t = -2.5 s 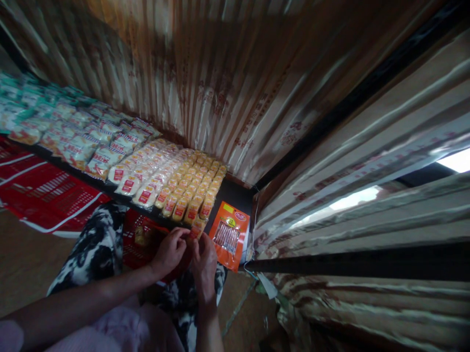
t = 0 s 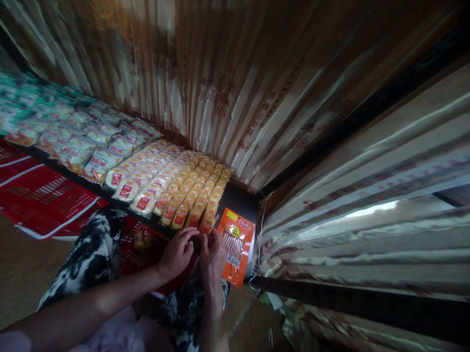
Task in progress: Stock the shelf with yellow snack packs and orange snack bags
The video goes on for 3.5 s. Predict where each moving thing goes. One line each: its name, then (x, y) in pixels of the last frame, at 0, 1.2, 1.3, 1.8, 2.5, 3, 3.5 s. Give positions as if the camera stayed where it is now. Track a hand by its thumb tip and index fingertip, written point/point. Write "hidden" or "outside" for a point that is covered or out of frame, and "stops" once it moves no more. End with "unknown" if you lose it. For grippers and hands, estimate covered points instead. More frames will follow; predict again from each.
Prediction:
left hand: (189, 243)/(200, 235) (197, 237)/(208, 225) (196, 238)/(207, 226) (200, 239)/(208, 226) (198, 239)/(206, 224) (194, 237)/(202, 223) (179, 275)/(191, 260)
right hand: (206, 234)/(207, 229) (207, 231)/(210, 225) (213, 229)/(214, 223) (217, 216)/(219, 207) (216, 215)/(220, 207) (217, 238)/(220, 225) (190, 263)/(188, 250)

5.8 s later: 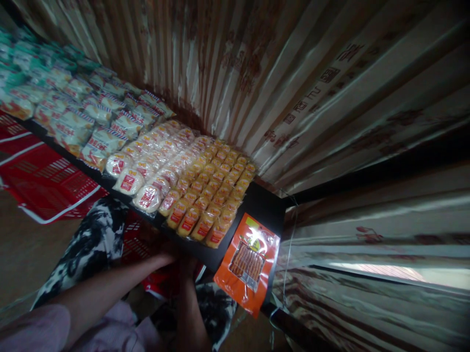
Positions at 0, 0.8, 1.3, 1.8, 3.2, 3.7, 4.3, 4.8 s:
yellow snack pack with red label: hidden hidden hidden (172, 261) (164, 276) (170, 277) (190, 289) (209, 282)

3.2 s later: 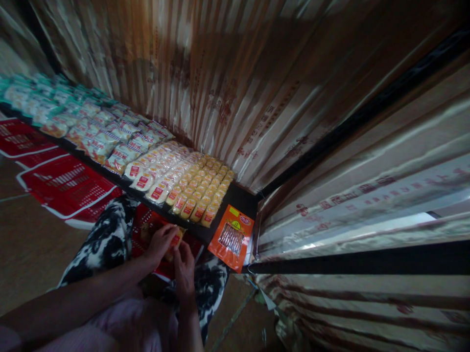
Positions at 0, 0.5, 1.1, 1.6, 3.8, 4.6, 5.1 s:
yellow snack pack with red label: (175, 242) (179, 243) (194, 248) (207, 243) (227, 236) (223, 237) (220, 236)
left hand: (178, 228)/(178, 231) (177, 230)/(178, 231) (186, 242)/(190, 238) (196, 245)/(196, 243) (214, 246)/(215, 238) (216, 245)/(218, 241) (219, 246)/(217, 243)
right hand: (176, 246)/(173, 241) (186, 247)/(183, 242) (208, 247)/(206, 241) unknown

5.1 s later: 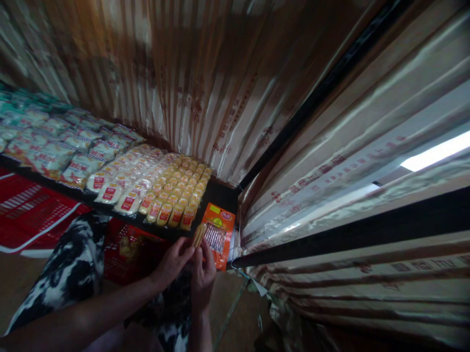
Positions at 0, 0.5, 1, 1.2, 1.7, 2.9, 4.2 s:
yellow snack pack with red label: (198, 237) (196, 235) (196, 235) (196, 235) (197, 233) (191, 232) (213, 213)
left hand: (196, 248)/(196, 244) (191, 245)/(193, 245) (190, 244)/(193, 243) (190, 242)/(193, 244) (197, 244)/(197, 242) (181, 250)/(185, 239) (205, 223)/(210, 217)
right hand: (200, 251)/(201, 240) (197, 248)/(199, 240) (197, 248)/(200, 241) (197, 248)/(198, 243) (199, 247)/(198, 244) (191, 240)/(193, 234) (213, 221)/(215, 216)

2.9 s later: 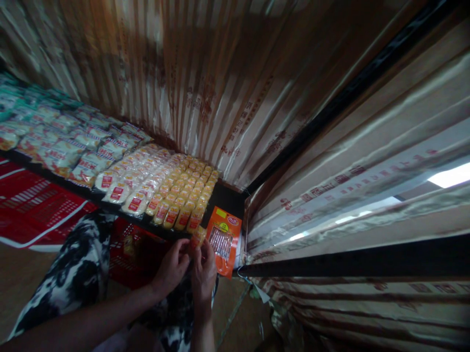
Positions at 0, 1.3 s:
yellow snack pack with red label: (198, 238) (221, 218)
left hand: (187, 256)/(191, 245) (213, 228)/(217, 223)
right hand: (198, 246)/(200, 239) (221, 227)/(222, 222)

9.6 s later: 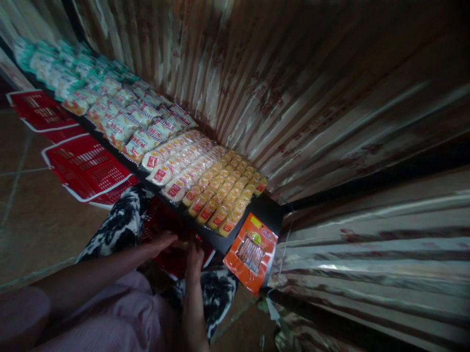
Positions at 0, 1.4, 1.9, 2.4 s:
yellow snack pack with red label: (181, 243) (184, 252) (184, 250) (181, 254)
left hand: (177, 237)/(178, 239) (182, 241)/(177, 248) (181, 246)/(178, 246) (177, 253)/(176, 248)
right hand: (193, 238)/(187, 238) (201, 247)/(192, 258) (200, 244)/(192, 244) (195, 248)/(192, 246)

